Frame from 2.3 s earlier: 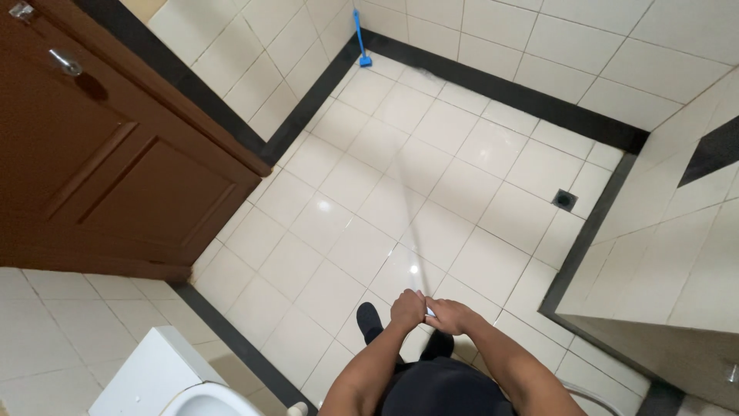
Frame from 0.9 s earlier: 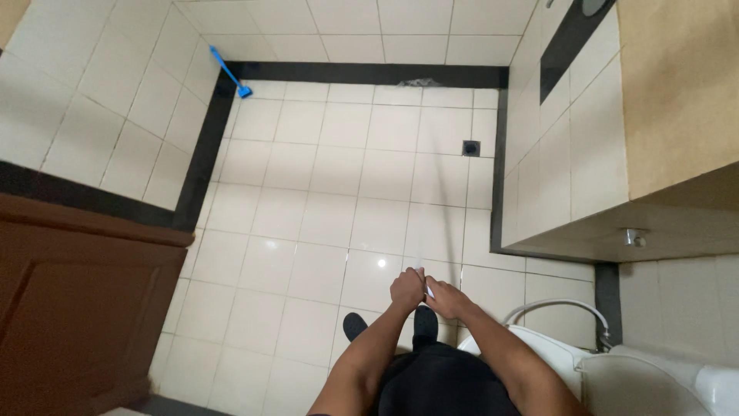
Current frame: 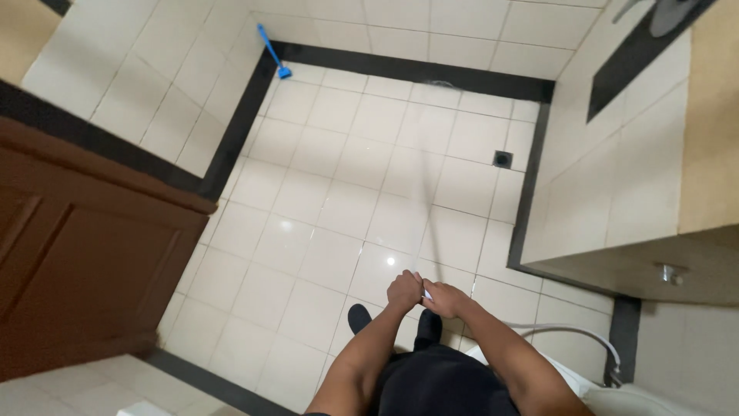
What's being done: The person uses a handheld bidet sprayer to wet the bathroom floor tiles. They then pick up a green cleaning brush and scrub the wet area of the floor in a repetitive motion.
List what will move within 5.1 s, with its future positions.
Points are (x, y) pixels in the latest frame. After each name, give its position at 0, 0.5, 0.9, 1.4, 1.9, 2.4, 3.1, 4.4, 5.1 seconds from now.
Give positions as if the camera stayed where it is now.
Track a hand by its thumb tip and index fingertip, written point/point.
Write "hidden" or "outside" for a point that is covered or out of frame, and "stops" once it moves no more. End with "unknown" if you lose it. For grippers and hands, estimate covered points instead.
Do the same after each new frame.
white handheld bidet sprayer: (425, 290) (418, 296) stops
left hand: (418, 274)/(409, 281) (405, 279)/(401, 289) (401, 285)/(399, 296) stops
right hand: (423, 300)/(425, 288) (417, 305)/(418, 292) (414, 311)/(413, 297) (413, 314)/(407, 294) (412, 316)/(401, 288) (413, 315)/(403, 286) (417, 313)/(410, 288) stops

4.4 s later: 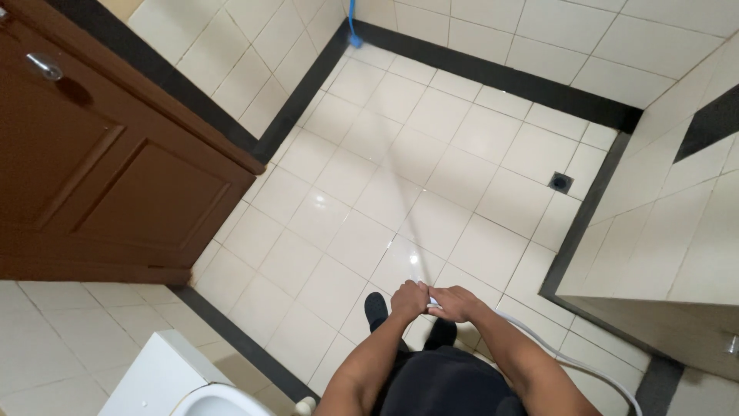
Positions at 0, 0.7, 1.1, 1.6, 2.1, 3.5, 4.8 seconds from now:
white handheld bidet sprayer: (431, 300) (429, 298) (429, 298) (435, 297) (441, 301) (470, 314) (421, 323)
left hand: (421, 281)/(414, 291) (420, 280)/(412, 290) (420, 279)/(412, 289) (430, 278)/(419, 285) (440, 283)/(426, 286) (474, 296)/(459, 300) (412, 303)/(405, 315)
right hand: (429, 312)/(423, 283) (428, 309)/(426, 286) (428, 309)/(422, 280) (433, 307)/(435, 290) (434, 310)/(439, 289) (463, 319)/(471, 311) (417, 335)/(420, 318)

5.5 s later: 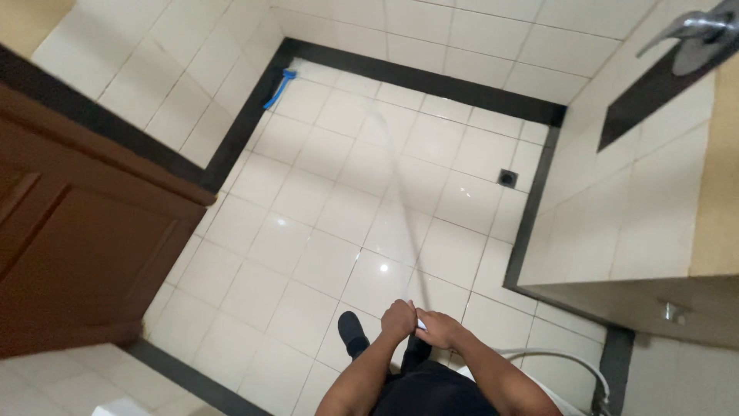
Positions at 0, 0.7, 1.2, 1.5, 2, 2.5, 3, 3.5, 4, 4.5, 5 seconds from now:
white handheld bidet sprayer: (418, 320) (439, 317) (414, 305) (390, 309) (396, 304) (435, 298) (455, 307) (483, 330) (567, 353) (675, 409) outside
left hand: (411, 301)/(403, 311) (436, 299)/(425, 305) (410, 290)/(403, 303) (386, 291)/(380, 303) (391, 285)/(384, 295) (430, 276)/(418, 281) (455, 285)/(443, 283) (486, 310)/(482, 298) (549, 333)/(553, 319) (635, 375)/(650, 359) outside
right hand: (416, 332)/(416, 315) (431, 327)/(436, 315) (409, 316)/(414, 304) (391, 319)/(393, 305) (394, 313)/(397, 300) (424, 304)/(431, 296) (433, 310)/(448, 294) (466, 317)/(473, 312) (531, 329)/(539, 324) (619, 361)/(621, 356) (719, 410)/(702, 389)

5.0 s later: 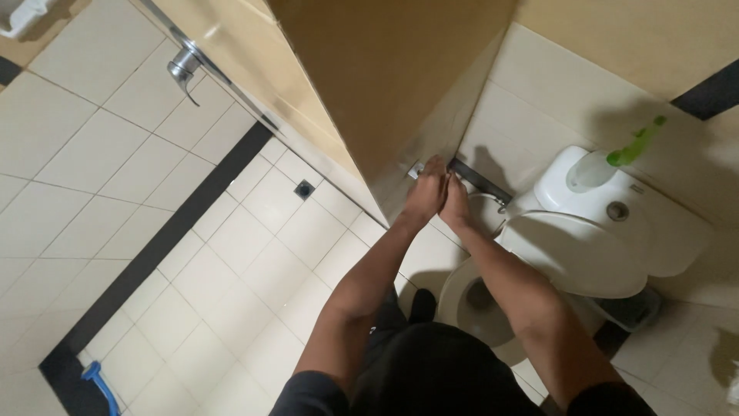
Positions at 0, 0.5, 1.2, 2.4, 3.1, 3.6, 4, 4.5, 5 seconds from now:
white handheld bidet sprayer: (445, 179) (458, 160) (469, 161) (428, 112) stops
clear spray bottle with green nozzle: (607, 163) (607, 163) (607, 163) (595, 92) (597, 61) (587, 40) (514, 107) (415, 209) (304, 286)
left hand: (447, 176)/(443, 160) (455, 156)/(449, 137) (459, 169)/(462, 147) (551, 142)/(559, 112) (548, 119)/(562, 91) (537, 110)/(545, 74) (478, 140)/(487, 113) (416, 206)/(405, 185) (322, 269)/(307, 251)
right hand: (451, 172)/(438, 174) (458, 155)/(443, 156) (447, 173)/(456, 152) (561, 117)/(576, 105) (546, 111)/(554, 97) (543, 107)/(546, 81) (481, 142)/(481, 128) (413, 201)/(407, 190) (324, 260)/(314, 246)

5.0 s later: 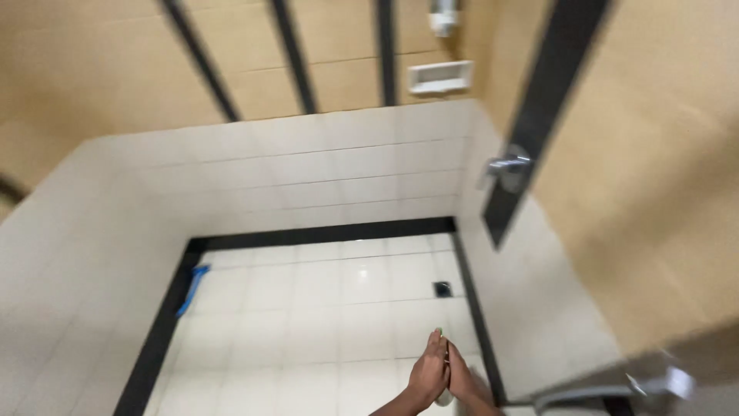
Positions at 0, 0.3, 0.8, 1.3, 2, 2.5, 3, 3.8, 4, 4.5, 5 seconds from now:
clear spray bottle with green nozzle: (445, 372) (382, 337) (316, 299) (296, 275) (283, 245) (267, 243) (279, 265) (284, 263) stops
left hand: (443, 363)/(443, 336) (377, 329)/(372, 306) (311, 295)/(300, 282) (292, 274)/(280, 261) (282, 243)/(269, 233) (263, 241)/(257, 231) (274, 254)/(264, 246) (278, 249)/(275, 245) (280, 249)/(277, 245) stops
right hand: (437, 352)/(438, 332) (379, 318)/(375, 305) (313, 300)/(306, 282) (293, 282)/(285, 270) (282, 250)/(275, 238) (270, 254)/(267, 239) (277, 263)/(274, 256) (282, 259)/(280, 253) stops

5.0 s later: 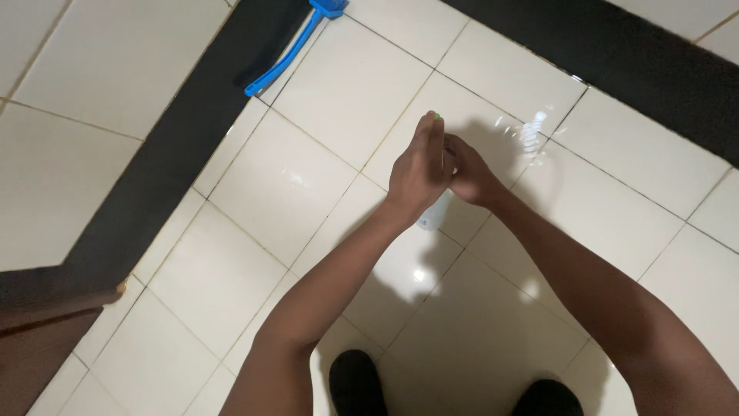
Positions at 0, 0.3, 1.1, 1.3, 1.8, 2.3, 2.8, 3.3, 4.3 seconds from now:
left hand: (443, 152)/(436, 118) (441, 150)/(429, 117) (438, 153)/(429, 118) (438, 156)/(431, 119) (443, 154)/(435, 119) (445, 152)/(434, 115) (445, 154)/(430, 121) (439, 159)/(427, 122) (431, 156)/(420, 122)

